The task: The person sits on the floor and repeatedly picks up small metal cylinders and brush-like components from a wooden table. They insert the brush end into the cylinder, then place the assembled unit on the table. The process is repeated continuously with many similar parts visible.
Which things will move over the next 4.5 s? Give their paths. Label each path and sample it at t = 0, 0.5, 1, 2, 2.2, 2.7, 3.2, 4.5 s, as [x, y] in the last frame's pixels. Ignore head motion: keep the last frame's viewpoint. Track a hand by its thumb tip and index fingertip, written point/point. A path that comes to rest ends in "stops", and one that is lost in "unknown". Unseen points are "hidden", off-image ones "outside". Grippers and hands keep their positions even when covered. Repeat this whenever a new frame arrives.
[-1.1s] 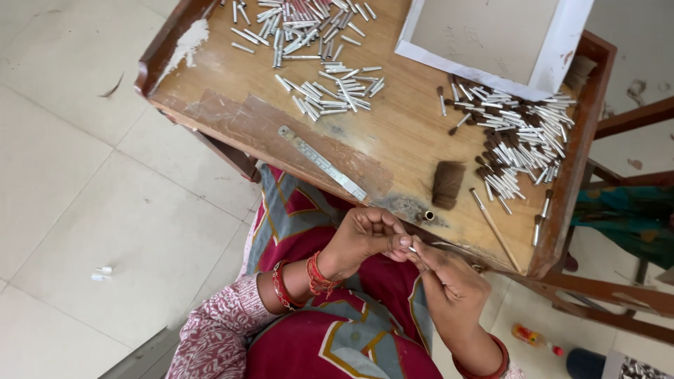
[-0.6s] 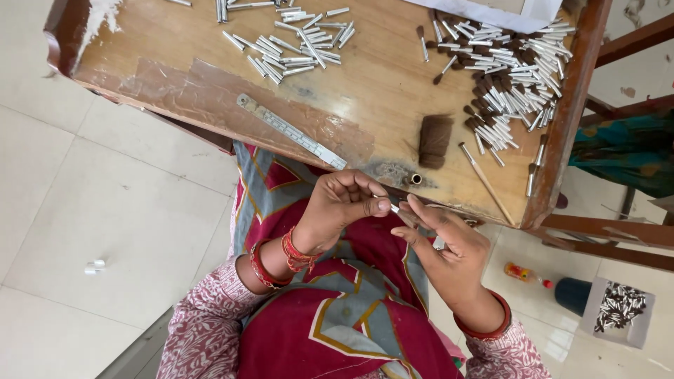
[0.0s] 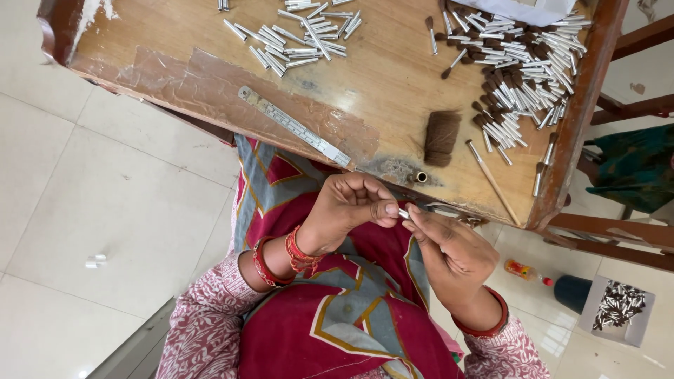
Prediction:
silver ferrule with brown bristles: [402, 214] [406, 208] [403, 212] [387, 159] [389, 163] [392, 161] [413, 193] [390, 197]
thin wooden stick with metal tip: [493, 182] [493, 182] [493, 182] [428, 204] [428, 207] [486, 177] [498, 172] [498, 172]
left hand: [389, 206]/[391, 202] [388, 204]/[389, 196] [392, 208]/[392, 199] [386, 164]/[387, 157] [390, 170]/[391, 163] [389, 170]/[395, 154] [407, 204]/[405, 191] [374, 216]/[383, 210]
right hand: [414, 223]/[415, 207] [394, 235]/[419, 200] [407, 219]/[415, 202] [431, 208]/[429, 190] [428, 211]/[426, 191] [485, 177]/[486, 171] [419, 201]/[423, 186] [393, 204]/[396, 202]

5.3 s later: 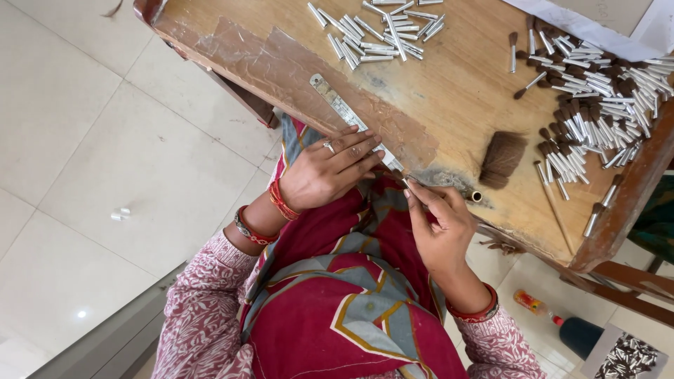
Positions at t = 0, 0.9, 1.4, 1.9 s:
silver ferrule with brown bristles: [406, 182] [405, 186] [420, 197] [438, 240]
left hand: [369, 175]/[383, 152] [378, 189]/[380, 163] [413, 208]/[418, 200] [433, 255]/[434, 242]
right hand: [410, 193]/[414, 179] [403, 199]/[408, 185] [420, 221]/[436, 215] [448, 235]/[447, 229]

